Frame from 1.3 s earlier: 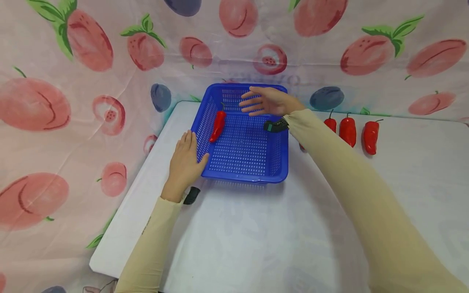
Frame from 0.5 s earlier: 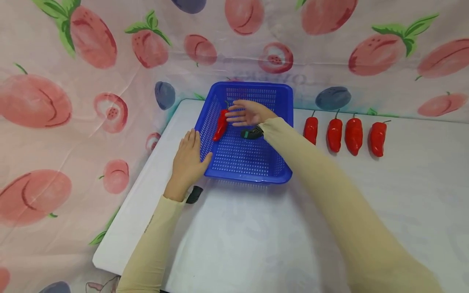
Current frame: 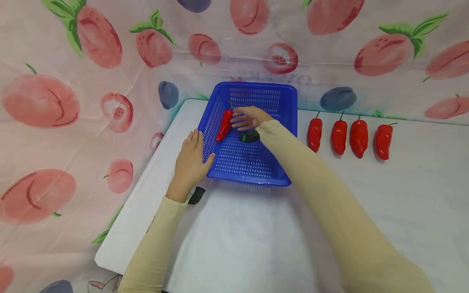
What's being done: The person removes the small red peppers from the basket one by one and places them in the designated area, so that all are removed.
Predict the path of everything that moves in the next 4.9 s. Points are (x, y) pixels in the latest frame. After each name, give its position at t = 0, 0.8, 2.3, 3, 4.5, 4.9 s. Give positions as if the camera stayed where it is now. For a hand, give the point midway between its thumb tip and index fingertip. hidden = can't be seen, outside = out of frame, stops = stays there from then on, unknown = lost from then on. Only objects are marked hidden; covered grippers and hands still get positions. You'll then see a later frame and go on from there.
right hand: (235, 114) (233, 119) (224, 123) (222, 121) (222, 112) (223, 111)

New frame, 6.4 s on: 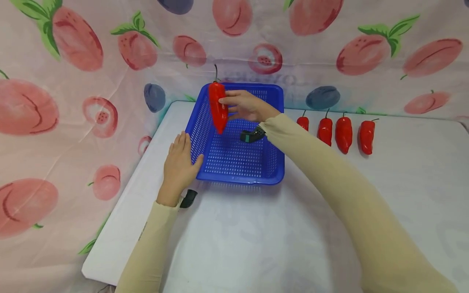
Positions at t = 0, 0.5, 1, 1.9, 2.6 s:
red pepper: (218, 107) (231, 103) (244, 104) (270, 98) (302, 95)
right hand: (220, 99) (232, 94) (246, 95) (271, 89) (301, 86)

